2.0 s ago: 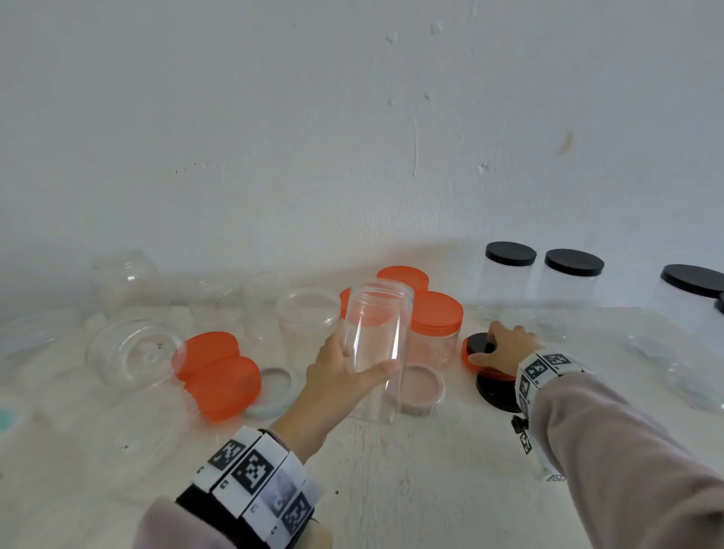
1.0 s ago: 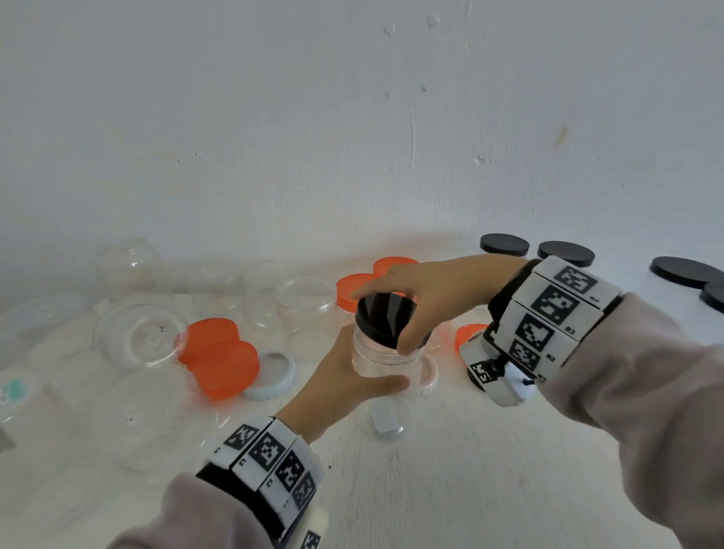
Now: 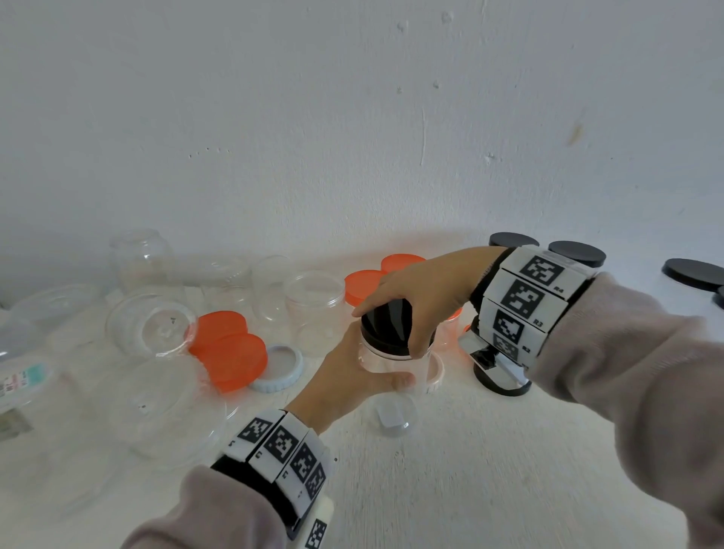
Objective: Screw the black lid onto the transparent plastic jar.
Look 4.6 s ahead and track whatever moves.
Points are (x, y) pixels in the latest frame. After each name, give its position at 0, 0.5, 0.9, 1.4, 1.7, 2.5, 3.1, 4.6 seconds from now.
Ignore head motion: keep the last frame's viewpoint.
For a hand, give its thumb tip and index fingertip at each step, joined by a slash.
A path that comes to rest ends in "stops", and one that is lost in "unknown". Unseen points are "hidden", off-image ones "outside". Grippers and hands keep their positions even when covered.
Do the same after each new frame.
right hand: (407, 354)/(348, 316) (378, 361)/(362, 318) (394, 363)/(355, 315) (366, 355)/(373, 316) (393, 363)/(354, 317) (387, 359)/(355, 314) (404, 366)/(354, 317) (368, 355)/(371, 316)

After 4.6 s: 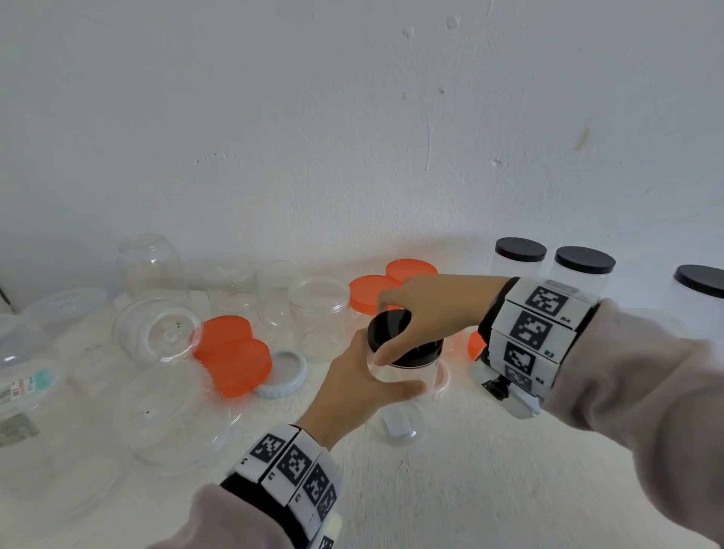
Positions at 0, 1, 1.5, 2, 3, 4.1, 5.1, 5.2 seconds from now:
tall transparent plastic jar: (403, 394) (404, 392) (404, 391) (402, 392) (403, 391) (401, 395) (474, 427) (529, 413)
black lid: (405, 337) (406, 338) (406, 337) (404, 338) (405, 337) (403, 341) (483, 360) (536, 347)
left hand: (423, 384)/(390, 329) (423, 385)/(390, 330) (425, 384)/(391, 324) (424, 385)/(391, 327) (425, 384)/(390, 327) (424, 388)/(393, 331) (245, 389)/(208, 335) (236, 399)/(193, 343)
right hand: (372, 363)/(375, 323) (380, 368)/(370, 324) (389, 373)/(358, 327) (395, 375)/(360, 327) (393, 372)/(359, 321) (379, 367)/(372, 326) (453, 384)/(427, 314) (506, 371)/(475, 305)

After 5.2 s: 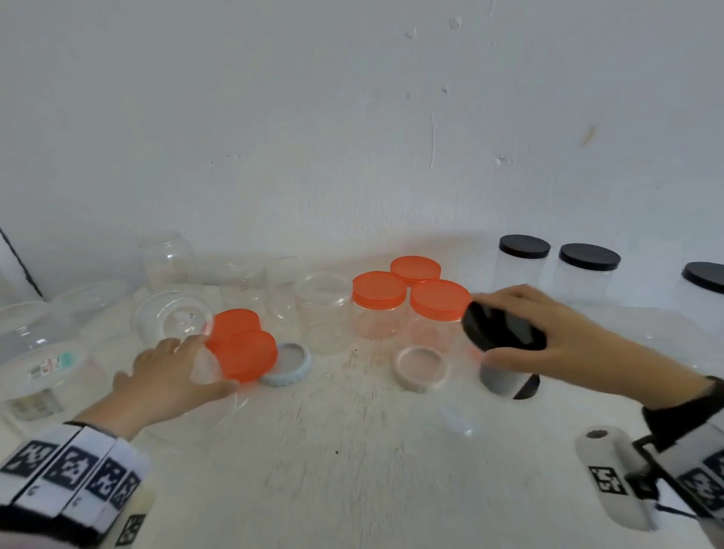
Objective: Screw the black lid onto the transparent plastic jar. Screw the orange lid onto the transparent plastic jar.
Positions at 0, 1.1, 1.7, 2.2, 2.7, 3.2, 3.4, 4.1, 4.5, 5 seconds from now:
tall transparent plastic jar: (481, 383) (631, 331) stops
black lid: (503, 329) (656, 287) stops
short transparent plastic jar: (190, 394) (287, 345) (374, 319) (378, 352) (391, 375) (385, 389) (380, 394) (379, 401) stops
orange lid: (462, 329) (462, 329) (462, 329) (494, 332) (479, 293) (403, 331) (392, 346) (373, 366) stops
left hand: (241, 384)/(203, 332) (316, 336)/(277, 292) (359, 326)/(351, 333) (381, 378)/(363, 350) (389, 413)/(368, 357) (385, 433)/(377, 352) (381, 429)/(399, 364) (383, 424)/(374, 352) (383, 424)/(371, 351) (382, 424)/(369, 353)
right hand: (490, 358)/(465, 296) (631, 294)/(642, 292) (489, 326)/(508, 298) (477, 356)/(500, 323) (472, 340)/(480, 271) (406, 377)/(394, 296) (395, 392)/(377, 312) (391, 412)/(351, 338) (372, 413)/(359, 338) (370, 406)/(352, 331)

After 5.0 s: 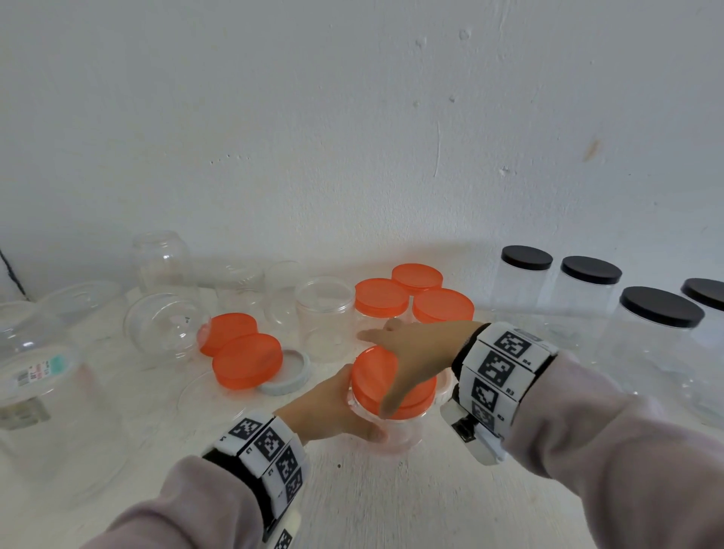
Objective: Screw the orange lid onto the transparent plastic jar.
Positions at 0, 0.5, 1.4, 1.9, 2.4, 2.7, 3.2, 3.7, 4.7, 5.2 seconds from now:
right hand: (377, 419)/(357, 340) (383, 427)/(361, 350) (358, 405)/(375, 346) (370, 403)/(380, 345) (366, 398)/(382, 348) (382, 417)/(349, 358) (381, 415)/(346, 358) (384, 415)/(346, 354) (378, 414)/(351, 351) (387, 422)/(348, 355)

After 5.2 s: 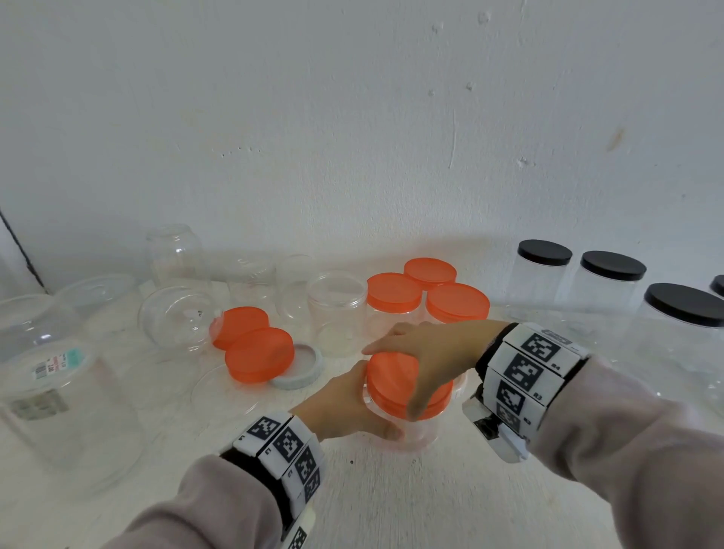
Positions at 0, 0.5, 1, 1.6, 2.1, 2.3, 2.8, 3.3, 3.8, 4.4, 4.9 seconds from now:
short transparent plastic jar: (405, 417) (405, 417) (405, 418) (403, 421) (403, 422) (403, 422) (402, 420) (404, 419) (404, 419) (403, 424) (522, 355)
orange lid: (409, 384) (409, 385) (409, 385) (407, 386) (406, 384) (406, 382) (407, 379) (405, 377) (406, 376) (406, 382) (528, 321)
left hand: (405, 436)/(384, 360) (405, 436)/(384, 358) (404, 436)/(383, 359) (405, 437)/(388, 363) (405, 438)/(389, 361) (405, 439)/(387, 358) (391, 427)/(376, 364) (294, 358)/(268, 326) (289, 360)/(250, 335) stops
right hand: (402, 421)/(361, 351) (399, 417)/(359, 355) (401, 419)/(360, 354) (379, 407)/(370, 345) (374, 400)/(374, 342) (374, 398)/(374, 341) (373, 398)/(375, 339) (373, 397)/(377, 341) (373, 400)/(376, 341) (380, 423)/(373, 346) (495, 336)/(512, 289)

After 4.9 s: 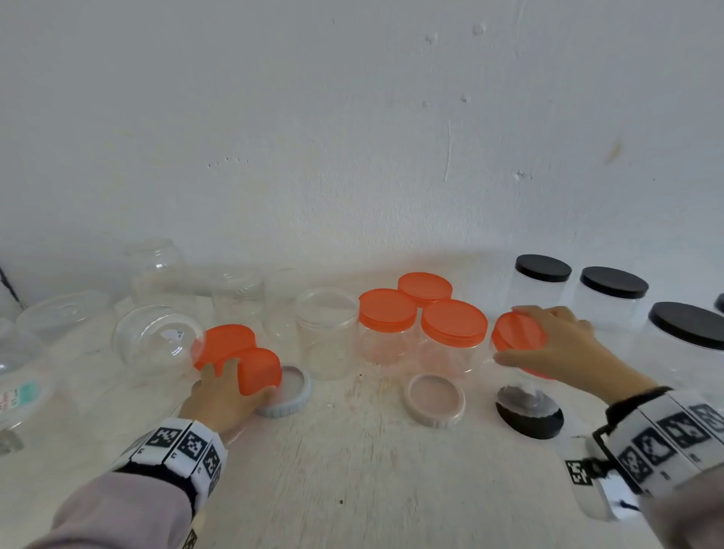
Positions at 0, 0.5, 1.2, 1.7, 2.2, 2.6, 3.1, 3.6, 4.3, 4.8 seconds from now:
short transparent plastic jar: (523, 379) (508, 357) stops
orange lid: (528, 342) (520, 324) stops
orange lid: (251, 372) (250, 371) (222, 338) (142, 316) (131, 315) (151, 313) (236, 332) (326, 374) (351, 400) (344, 405)
short transparent plastic jar: (158, 340) (158, 340) (158, 340) (158, 340) (202, 340) (237, 340) (324, 375) (350, 417) (359, 435) (351, 436)
left hand: (275, 385)/(234, 358) (274, 385)/(233, 355) (252, 353)/(198, 322) (180, 320)/(123, 305) (166, 325)/(110, 306) (179, 314)/(129, 301) (268, 340)/(218, 306) (356, 396)/(306, 331) (372, 446)/(324, 335) (345, 461)/(336, 383)
right hand: (495, 359)/(511, 308) (479, 334)/(517, 304) (262, 280)/(259, 255) unknown

